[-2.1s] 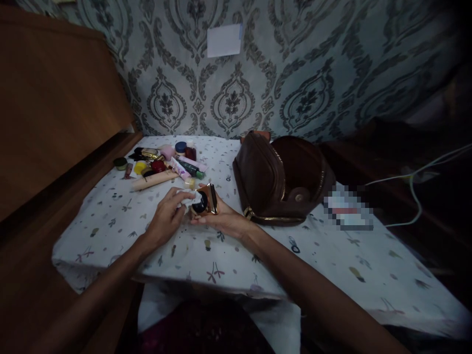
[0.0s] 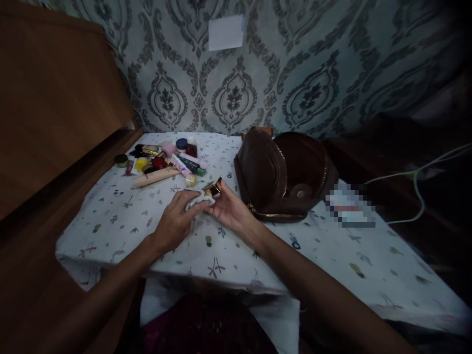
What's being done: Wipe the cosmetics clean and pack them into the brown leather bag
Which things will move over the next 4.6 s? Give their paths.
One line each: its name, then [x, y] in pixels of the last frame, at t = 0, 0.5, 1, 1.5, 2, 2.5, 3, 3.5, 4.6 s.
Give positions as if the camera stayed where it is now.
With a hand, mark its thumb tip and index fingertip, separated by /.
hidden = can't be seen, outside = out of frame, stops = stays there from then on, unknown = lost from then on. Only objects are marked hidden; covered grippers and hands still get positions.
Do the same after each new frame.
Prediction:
gold and black square compact: [212, 189] [213, 189] [213, 191] [205, 197] [200, 196] [202, 194] [251, 161] [316, 130] hidden
small white wipe: [201, 201] [199, 200] [192, 203] [185, 191] [175, 192] [179, 184] [181, 187] [184, 196] [182, 196]
left hand: [189, 208]/[210, 202] [189, 207]/[207, 207] [184, 204]/[199, 208] [203, 215]/[200, 186] [188, 194]/[187, 184] [182, 192]/[193, 182] [180, 190]/[184, 183] [193, 205]/[191, 196] [189, 202]/[189, 196]
right hand: [218, 178]/[208, 183] [220, 179]/[210, 184] [220, 179]/[206, 182] [213, 185]/[204, 189] [210, 186]/[194, 192] [210, 185]/[198, 190] [259, 163]/[247, 156] [318, 129]/[322, 134] [293, 154]/[287, 145]

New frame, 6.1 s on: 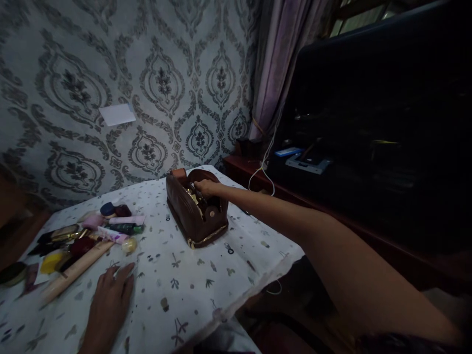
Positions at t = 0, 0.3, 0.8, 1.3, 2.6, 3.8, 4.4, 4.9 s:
right hand: [202, 198]/[195, 190] [203, 200]/[196, 187] [201, 196]/[197, 193] [187, 189]/[189, 185] [182, 190]/[180, 192] [183, 191]/[183, 189] [200, 196]/[196, 190] [197, 191]/[195, 188]

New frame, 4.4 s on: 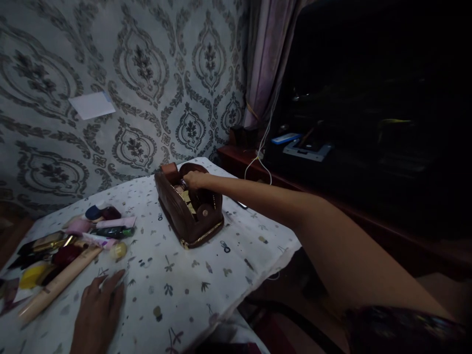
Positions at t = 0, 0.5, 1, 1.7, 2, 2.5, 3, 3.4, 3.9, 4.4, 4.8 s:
right hand: [192, 192]/[188, 186] [189, 187]/[187, 185] [183, 185]/[182, 184] [188, 183]/[183, 180] [190, 184]/[186, 181] [181, 185]/[181, 182] [173, 190]/[169, 192] [173, 187]/[171, 188] [180, 188]/[179, 182] [182, 183]/[183, 181] [177, 185]/[179, 187]

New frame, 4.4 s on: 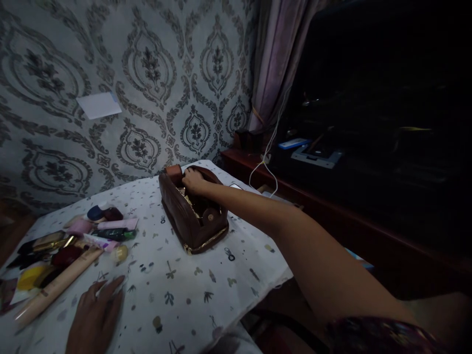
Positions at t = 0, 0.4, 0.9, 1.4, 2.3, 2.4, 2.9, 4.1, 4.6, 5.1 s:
small white wipe: [105, 285] [105, 286] [105, 286] [105, 286] [106, 285] [106, 285] [107, 286] [153, 264] stops
left hand: [117, 297]/[119, 279] [116, 298]/[119, 279] [116, 297]/[119, 279] [116, 297]/[120, 279] [116, 295]/[120, 279] [117, 296]/[121, 279] [117, 296]/[120, 279] [156, 260]/[155, 261] stops
right hand: [186, 186]/[186, 184] [181, 188]/[182, 189] [179, 186]/[179, 186] [180, 190]/[178, 187] [196, 194]/[191, 188] [196, 192]/[191, 185] unknown

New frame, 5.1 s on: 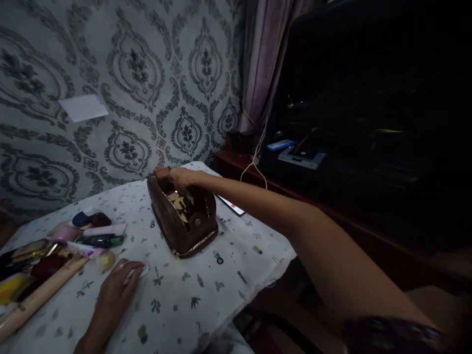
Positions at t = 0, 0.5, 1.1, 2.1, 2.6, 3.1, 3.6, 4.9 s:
right hand: [175, 186]/[175, 186] [182, 190]/[182, 190] [192, 194]/[186, 195] [181, 191]/[179, 192] [183, 192]/[182, 192] [193, 195]/[187, 193] [188, 192]/[184, 192] [189, 221]/[186, 214]

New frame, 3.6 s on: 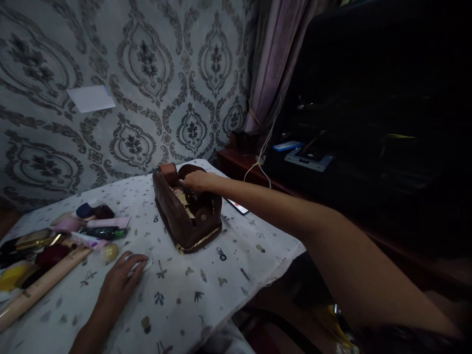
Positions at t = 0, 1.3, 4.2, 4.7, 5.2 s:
left hand: [144, 264]/[147, 261] [143, 262]/[147, 261] [118, 262]/[119, 255] outside/[7, 285] outside/[4, 237]
right hand: [194, 188]/[188, 188] [193, 217]/[190, 210] [77, 286]/[50, 303] [97, 280]/[88, 289] [102, 275]/[91, 287]

